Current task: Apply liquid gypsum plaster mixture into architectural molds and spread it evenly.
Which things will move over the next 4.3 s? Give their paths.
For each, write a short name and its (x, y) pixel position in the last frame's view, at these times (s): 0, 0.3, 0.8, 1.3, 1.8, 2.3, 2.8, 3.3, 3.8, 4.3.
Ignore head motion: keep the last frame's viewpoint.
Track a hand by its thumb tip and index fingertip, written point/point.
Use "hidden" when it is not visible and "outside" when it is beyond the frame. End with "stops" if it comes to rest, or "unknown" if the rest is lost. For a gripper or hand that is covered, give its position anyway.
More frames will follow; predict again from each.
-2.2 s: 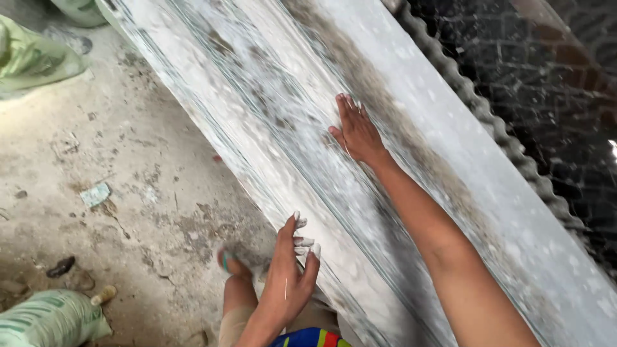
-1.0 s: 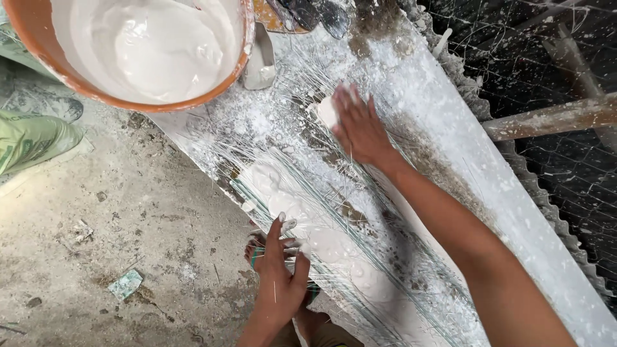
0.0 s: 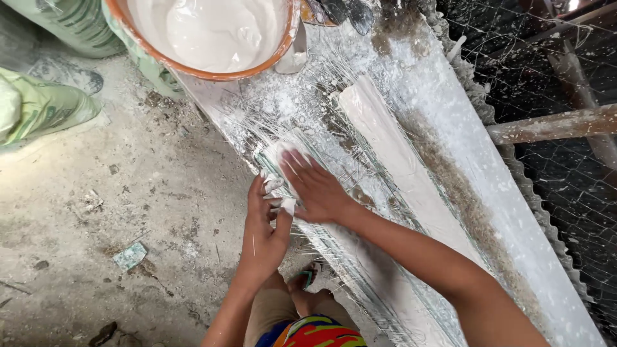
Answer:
left hand: (285, 213)/(262, 175) (273, 222)/(248, 188) (314, 297)/(286, 262) outside outside outside outside outside outside outside
right hand: (284, 208)/(284, 159) (271, 174)/(280, 124) (319, 240)/(323, 195) outside outside outside outside outside outside outside

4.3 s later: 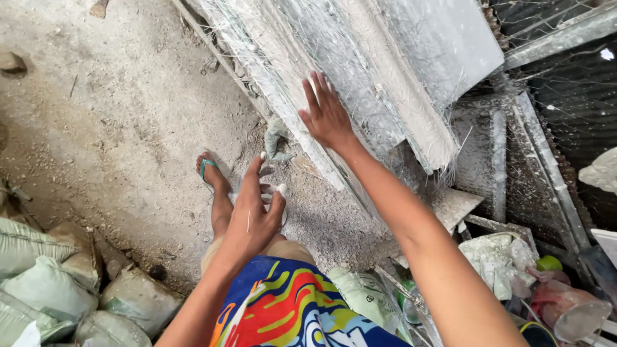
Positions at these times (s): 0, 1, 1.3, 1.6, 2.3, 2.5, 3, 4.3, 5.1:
left hand: (279, 194)/(258, 159) (260, 169)/(235, 133) (172, 74)/(139, 30) outside outside outside unknown
right hand: (298, 110)/(306, 77) (274, 77)/(284, 32) outside outside outside outside outside outside outside

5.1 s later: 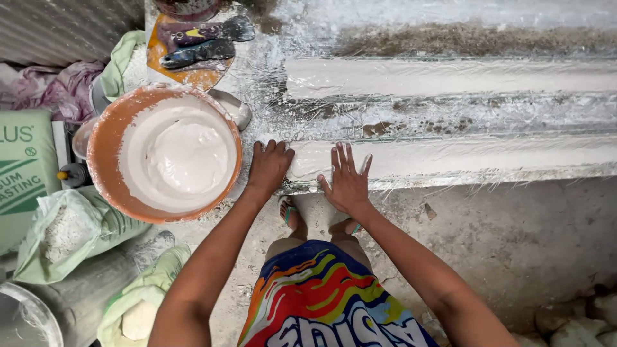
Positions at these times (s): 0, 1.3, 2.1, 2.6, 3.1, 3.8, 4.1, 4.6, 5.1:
left hand: (281, 163)/(286, 156) (288, 167)/(303, 155) (338, 165)/(359, 156) (384, 162)/(408, 155) (435, 157)/(462, 152) (531, 156)/(550, 149) (581, 159)/(599, 152) outside outside
right hand: (317, 176)/(332, 149) (328, 181)/(349, 156) (379, 182)/(403, 166) (413, 180)/(436, 164) (462, 178)/(484, 165) (552, 172)/(571, 161) (603, 176)/outside outside outside

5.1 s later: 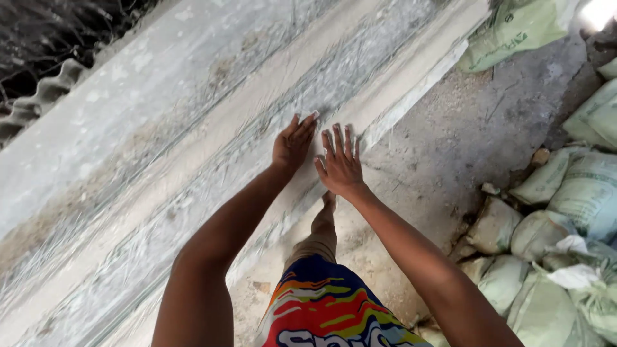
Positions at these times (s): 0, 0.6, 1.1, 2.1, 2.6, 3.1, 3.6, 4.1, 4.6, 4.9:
left hand: (293, 136)/(301, 117) (397, 103)/(411, 91) (484, 63)/(497, 43) outside (459, 66)/(455, 66) (523, 14)/(502, 6) outside (555, 13)/outside (552, 15)/(551, 6) (547, 24)/(540, 10)
right hand: (316, 159)/(326, 130) (429, 114)/(438, 89) (526, 50)/(534, 27) outside (532, 26)/(523, 17) outside outside outside outside (562, 10)/outside

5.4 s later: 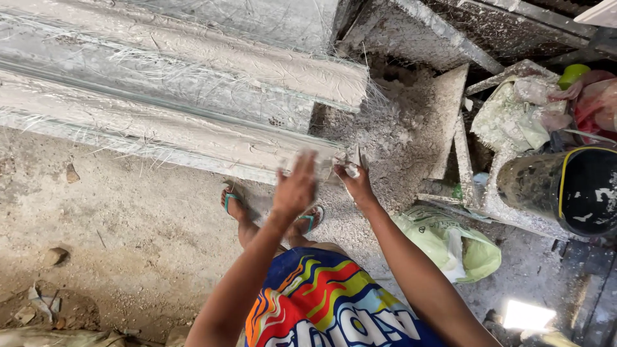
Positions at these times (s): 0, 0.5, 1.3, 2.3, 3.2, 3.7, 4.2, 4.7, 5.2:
left hand: (313, 178)/(311, 156) (329, 187)/(324, 165) (329, 191)/(325, 171) (312, 197)/(298, 183) (119, 149)/(99, 136) (16, 116)/(16, 114) outside outside outside
right hand: (336, 169)/(337, 165) (335, 172)/(335, 163) (336, 170)/(339, 163) (322, 179)/(307, 152) (102, 127)/(68, 101) (10, 105)/outside outside outside outside

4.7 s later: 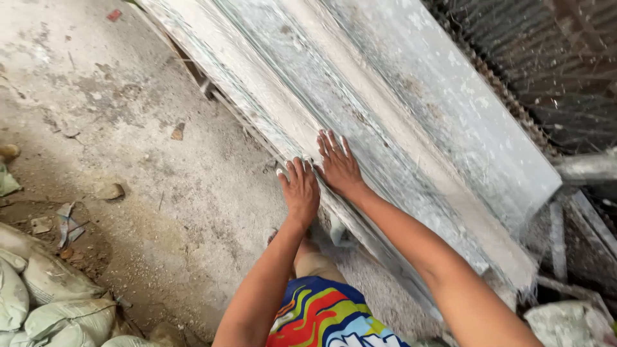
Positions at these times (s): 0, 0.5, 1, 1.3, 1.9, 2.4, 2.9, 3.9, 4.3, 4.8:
left hand: (311, 178)/(304, 161) (256, 136)/(250, 123) (206, 76)/(198, 62) outside outside outside outside outside outside outside
right hand: (316, 165)/(320, 137) (259, 122)/(260, 91) (207, 62)/(201, 26) outside outside outside outside outside outside outside

